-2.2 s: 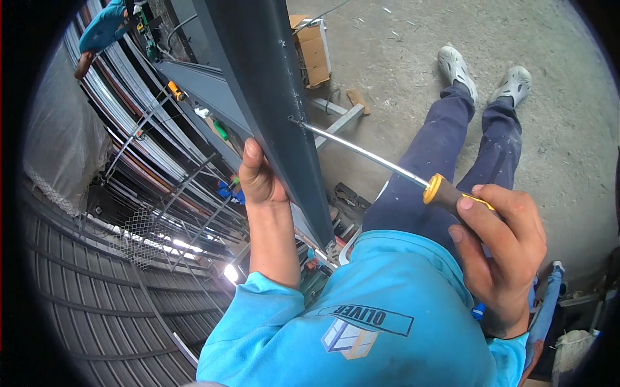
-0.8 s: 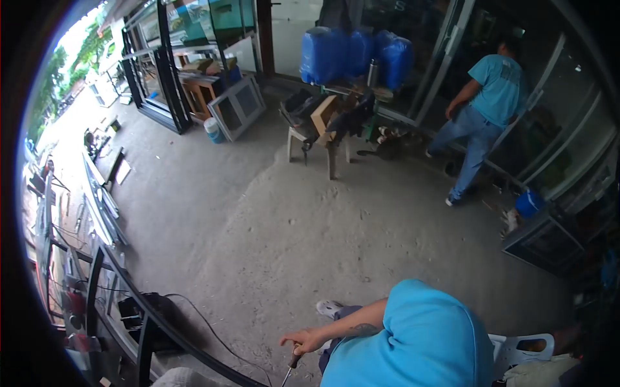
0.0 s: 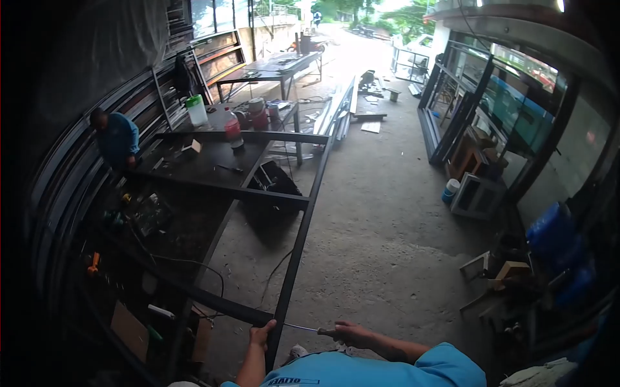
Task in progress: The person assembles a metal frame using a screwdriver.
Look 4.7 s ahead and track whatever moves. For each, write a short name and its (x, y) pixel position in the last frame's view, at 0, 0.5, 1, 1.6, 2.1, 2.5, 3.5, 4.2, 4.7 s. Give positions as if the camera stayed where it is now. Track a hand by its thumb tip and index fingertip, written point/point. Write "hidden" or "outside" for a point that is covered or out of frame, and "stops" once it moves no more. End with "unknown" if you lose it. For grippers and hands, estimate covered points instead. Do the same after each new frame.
screwdriver with brown and yellow handle: (318, 331) (316, 332) (311, 336) (311, 335) (307, 345) (306, 347) (308, 347) (306, 348) (303, 348)
left hand: (274, 322)/(272, 325) (275, 322)/(273, 325) (269, 327)/(262, 330) (269, 329)/(266, 329) (264, 330)/(265, 334) stops
right hand: (336, 329)/(332, 332) (334, 328)/(329, 332) (328, 337)/(324, 333) (324, 335)/(324, 334) (319, 348)/(320, 342) (318, 353)/(318, 348) (319, 343)/(318, 350) (318, 345)/(318, 352) (313, 355)/(311, 350)

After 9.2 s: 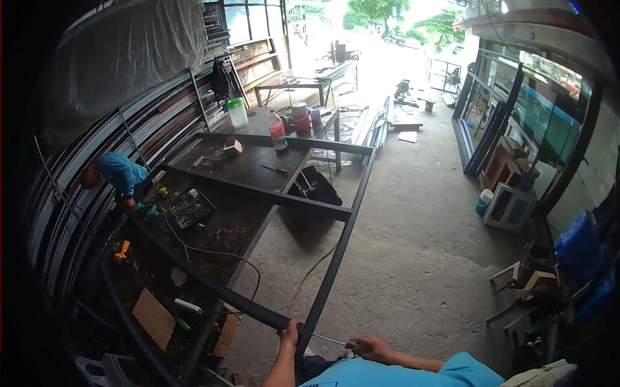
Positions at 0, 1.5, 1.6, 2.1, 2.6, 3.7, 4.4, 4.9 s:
right hand: (354, 350)/(351, 340) (358, 353)/(355, 346) (357, 353)/(355, 347) (355, 352)/(355, 346) (355, 353)/(350, 348) (353, 353)/(350, 350) (352, 352)/(347, 352) (351, 350)/(352, 354)

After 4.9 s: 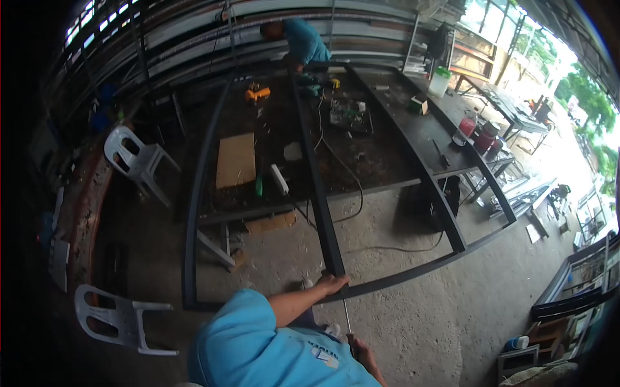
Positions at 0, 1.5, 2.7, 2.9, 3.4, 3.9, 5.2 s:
screwdriver with brown and yellow handle: (350, 332) (350, 334) (355, 336) (354, 338) (358, 337) (358, 337) (451, 324)
left hand: (347, 279)/(336, 278) (348, 280)/(341, 286) (346, 283)/(339, 289) (348, 286)/(340, 291) (348, 286)/(341, 293) (346, 285)/(339, 291) (350, 304)/(342, 294)
right hand: (357, 338)/(351, 341) (358, 340)/(353, 340) (353, 346)/(362, 338) (356, 347)/(360, 344) (363, 345)/(361, 340) (361, 348)/(362, 346) (447, 331)/(447, 329)

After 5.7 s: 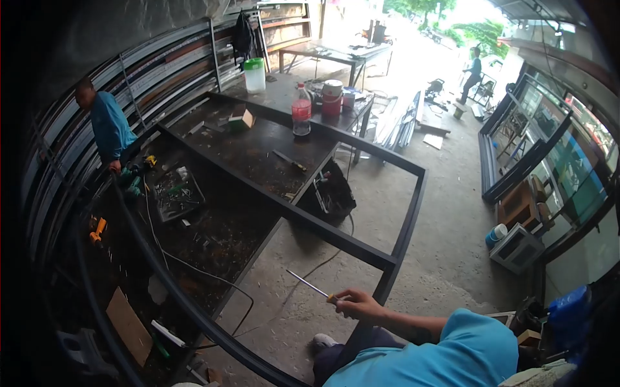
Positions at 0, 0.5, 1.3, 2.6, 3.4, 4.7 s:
screwdriver with brown and yellow handle: (326, 296) (270, 305) (303, 376) (297, 371) (274, 339) outside
left hand: (285, 368)/(271, 366) (267, 334)/(261, 341) (298, 371)/(306, 375) (306, 364)/(297, 368) (276, 335)/(278, 335) outside
right hand: (339, 303)/(334, 299) (288, 308)/(278, 305) (201, 193)/(198, 194) (191, 200)/(191, 200) (226, 220)/(226, 222) outside

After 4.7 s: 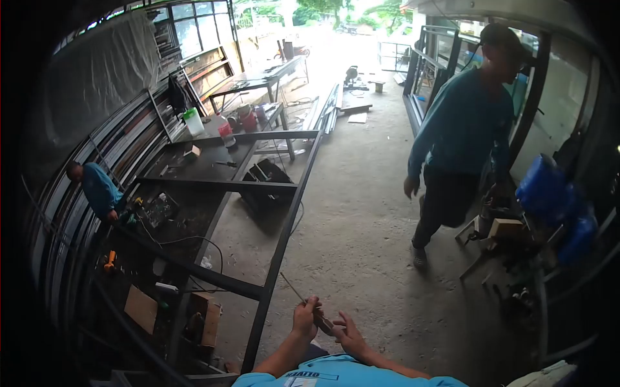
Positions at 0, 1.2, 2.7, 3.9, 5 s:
screwdriver with brown and yellow handle: (306, 304) (284, 344) (309, 312) (299, 306) (299, 303)
left hand: (316, 298)/(320, 301) (253, 320)/(258, 323) (257, 287)/(266, 295) (252, 286)/(259, 293) (258, 286)/(262, 292)
right hand: (331, 328)/(342, 310) (294, 358)/(296, 347) (322, 321)/(319, 311) (313, 317)/(309, 307) (317, 303)/(325, 294)

